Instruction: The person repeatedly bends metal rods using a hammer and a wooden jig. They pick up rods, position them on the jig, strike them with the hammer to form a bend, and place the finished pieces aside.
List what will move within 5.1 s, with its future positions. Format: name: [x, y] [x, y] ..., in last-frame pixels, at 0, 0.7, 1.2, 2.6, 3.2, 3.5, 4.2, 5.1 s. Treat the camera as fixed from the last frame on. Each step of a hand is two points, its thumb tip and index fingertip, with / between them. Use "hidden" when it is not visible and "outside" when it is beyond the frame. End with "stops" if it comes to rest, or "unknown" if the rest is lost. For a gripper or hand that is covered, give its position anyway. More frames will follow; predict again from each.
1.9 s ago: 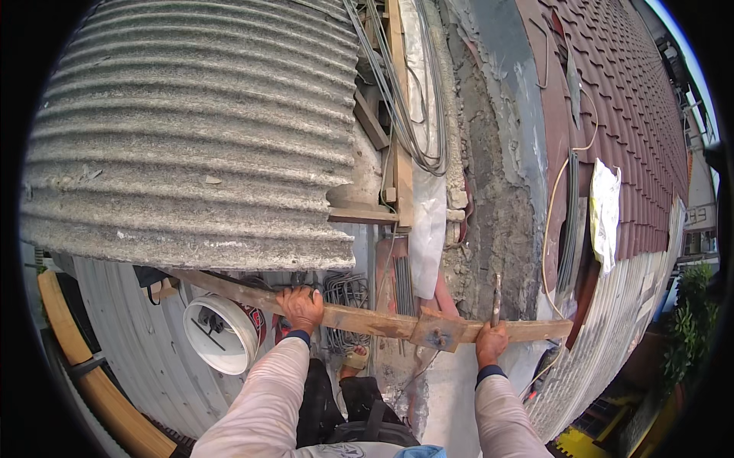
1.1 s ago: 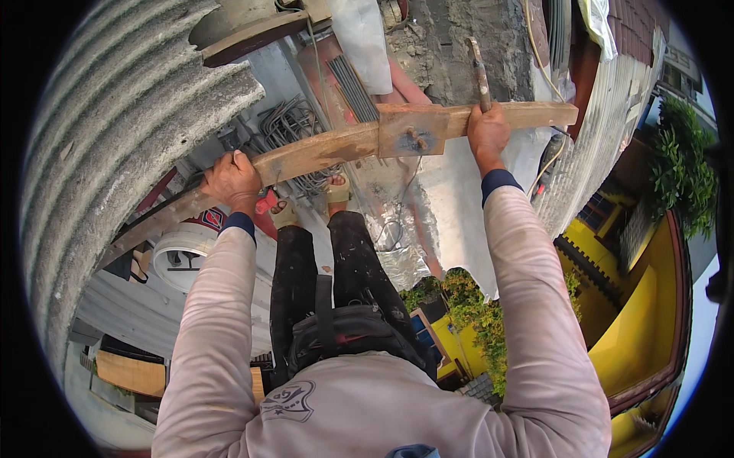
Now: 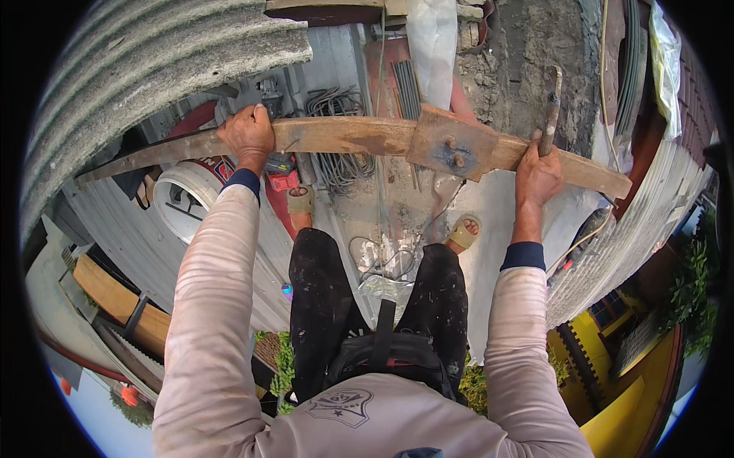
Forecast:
paint-spattered metal bending bar: [549, 124] [468, 250] [412, 257] [417, 263] [461, 274] [473, 272] [496, 259] [552, 154]
thin rusty steel rod: hidden [422, 160] [422, 160] [418, 229] [394, 120] [380, 123] [375, 112] [381, 110]
left hand: [260, 107]/[257, 111] [225, 130]/[226, 123] [395, 152]/[395, 155] [385, 231]/[405, 223] [370, 134]/[390, 126] [358, 136]/[383, 125] [361, 132]/[379, 119] [351, 118]/[378, 109]
right hand: [534, 133]/[534, 150] [458, 238]/[451, 246] [403, 251]/[402, 264] [419, 237]/[418, 247] [458, 256]/[457, 266] [465, 258]/[464, 268] [489, 273]/[482, 287] [574, 153]/[577, 159]

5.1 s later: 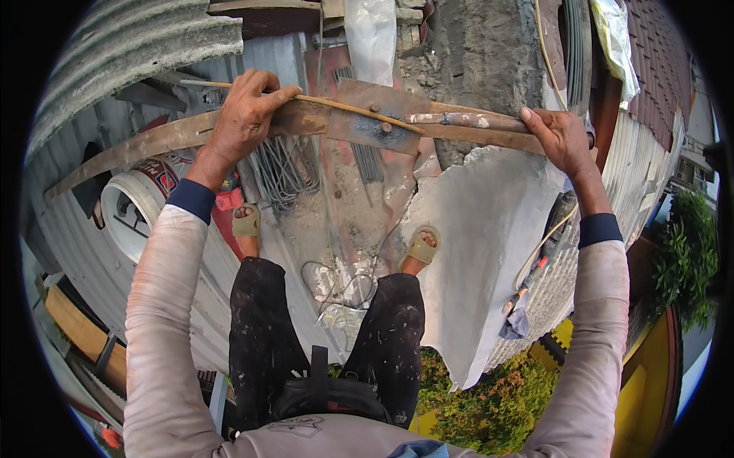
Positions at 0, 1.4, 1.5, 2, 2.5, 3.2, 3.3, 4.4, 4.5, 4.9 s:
paint-spattered metal bending bar: [499, 121] [472, 88] [472, 87] [450, 86] [453, 98] [456, 108] [458, 106] [455, 113] [453, 115] [450, 149]
left hand: [273, 101]/[298, 88] [316, 63]/[301, 86] [311, 63]/[298, 85] [294, 62]/[280, 80] [291, 62]/[277, 82] [295, 60]/[279, 77] [295, 60]/[279, 77] [286, 62]/[275, 67] [290, 61]/[272, 71] [273, 64]/[270, 64]
right hand: [522, 111]/[529, 125] [475, 53]/[495, 57] [476, 52]/[502, 57] [483, 80]/[513, 55] [484, 98]/[524, 71] [493, 113]/[531, 101] [494, 112]/[531, 99] [497, 120]/[534, 112] [496, 123]/[535, 117] [482, 169]/[523, 174]

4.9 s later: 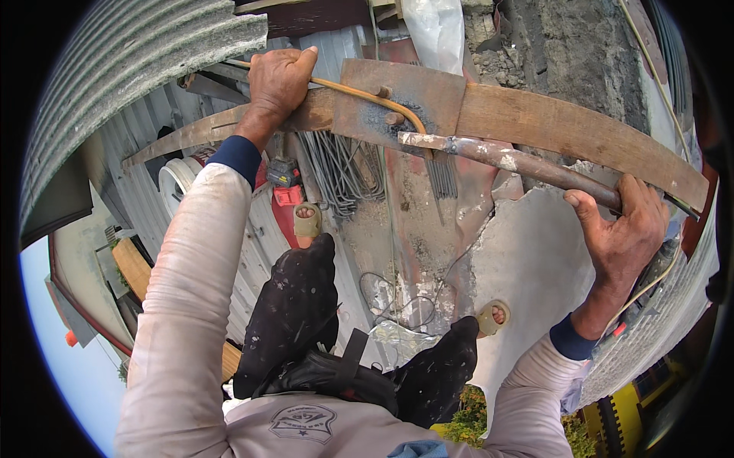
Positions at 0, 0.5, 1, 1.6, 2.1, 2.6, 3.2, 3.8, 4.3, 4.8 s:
paint-spattered metal bending bar: [514, 160] [498, 199] [521, 193] [486, 200] [495, 203] [594, 257] [478, 62] [434, 15] [448, 27] [425, 43]
thin rusty steel rod: [342, 88] [343, 82] [346, 78] [352, 81] [346, 80] hidden [317, 101] [308, 103] [328, 103] [316, 93]
left hand: [304, 58]/[303, 57] [325, 50]/[312, 72] [330, 52]/[317, 70] [322, 45]/[310, 67] [328, 47]/[317, 74] outside/[286, 30] [326, 110]/[357, 110] [249, 132]/[243, 123] [252, 126]/[250, 111] [262, 129]/[249, 106]
right hand: [556, 195]/[616, 209] [521, 253]/[557, 296] [545, 247]/[576, 283] [507, 259]/[541, 299] [512, 262]/[533, 300] [485, 269]/[464, 261] [460, 192]/[477, 197] [461, 108]/[472, 107] [467, 122]/[487, 122] [464, 130]/[485, 138]

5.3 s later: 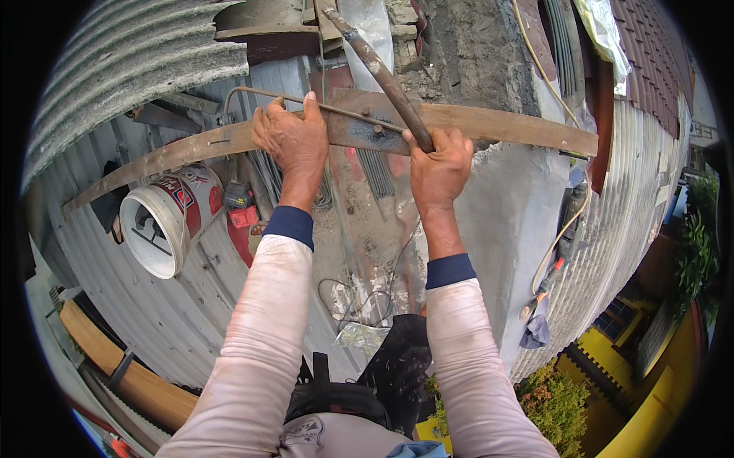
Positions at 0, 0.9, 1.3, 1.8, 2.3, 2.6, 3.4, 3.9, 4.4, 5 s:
paint-spattered metal bending bar: [384, 78] [488, 111] [464, 112] [449, 100] [445, 94] [448, 101] [437, 176] [452, 157] [445, 162] [434, 171]
thin rusty steel rod: [312, 104] [326, 110] [320, 110] [328, 116] [323, 114] [314, 110] [298, 101] [305, 100] [304, 100] [299, 98]
left hand: [311, 96]/[278, 102] [309, 95]/[284, 104] [308, 94]/[281, 101] [308, 97]/[284, 105] [301, 96]/[276, 104] [295, 95]/[265, 103] [292, 89]/[258, 100] [302, 91]/[269, 99] [295, 90]/[264, 98] [286, 90]/[263, 97]
right hand: [409, 136]/[423, 144] [531, 142]/[539, 159] [497, 86]/[524, 92] [466, 62]/[500, 55] [475, 80]/[502, 51] [479, 97]/[512, 73] [463, 196]/[497, 217] [482, 178]/[517, 192] [475, 183]/[510, 198] [459, 195]/[491, 219]

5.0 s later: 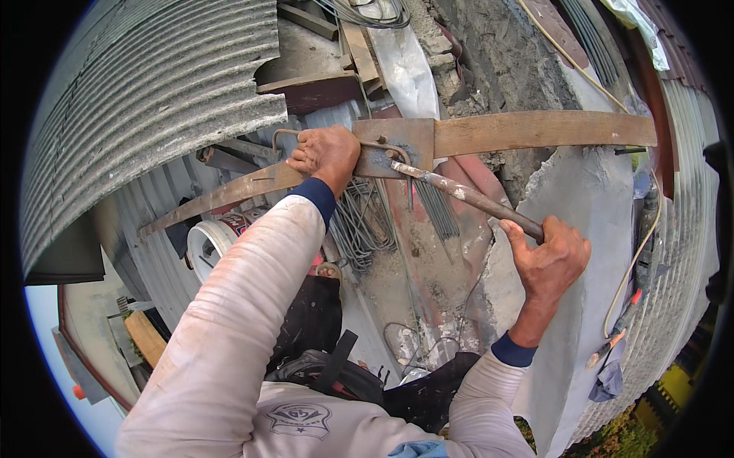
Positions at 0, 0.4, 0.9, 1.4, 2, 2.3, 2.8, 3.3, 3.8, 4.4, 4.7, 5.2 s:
paint-spattered metal bending bar: [470, 197] [462, 211] [471, 72] [453, 115] [452, 123] [449, 126] [448, 136] [449, 138] [445, 139] [449, 139] stops
thin rusty steel rod: [342, 140] [344, 142] [351, 158] [351, 164] [355, 163] [358, 163] [359, 167] [356, 164] [355, 165] [357, 165] [357, 162] [364, 166]
left hand: [327, 134]/[308, 142] [332, 134]/[311, 143] [354, 142]/[330, 151] [358, 146]/[331, 158] [361, 149]/[332, 160] [362, 151]/[333, 163] [363, 153]/[333, 163] [359, 150]/[328, 160] [363, 149]/[332, 162] stops
right hand: [501, 222]/[543, 247] [490, 250]/[522, 277] [499, 128]/[519, 136] [477, 152]/[513, 150] [479, 158]/[514, 158] [478, 162]/[510, 161] [481, 161]/[511, 159] [482, 161]/[511, 159] [483, 165]/[510, 162] [488, 164]/[512, 159] [489, 164]/[513, 159] [495, 160]/[517, 156]

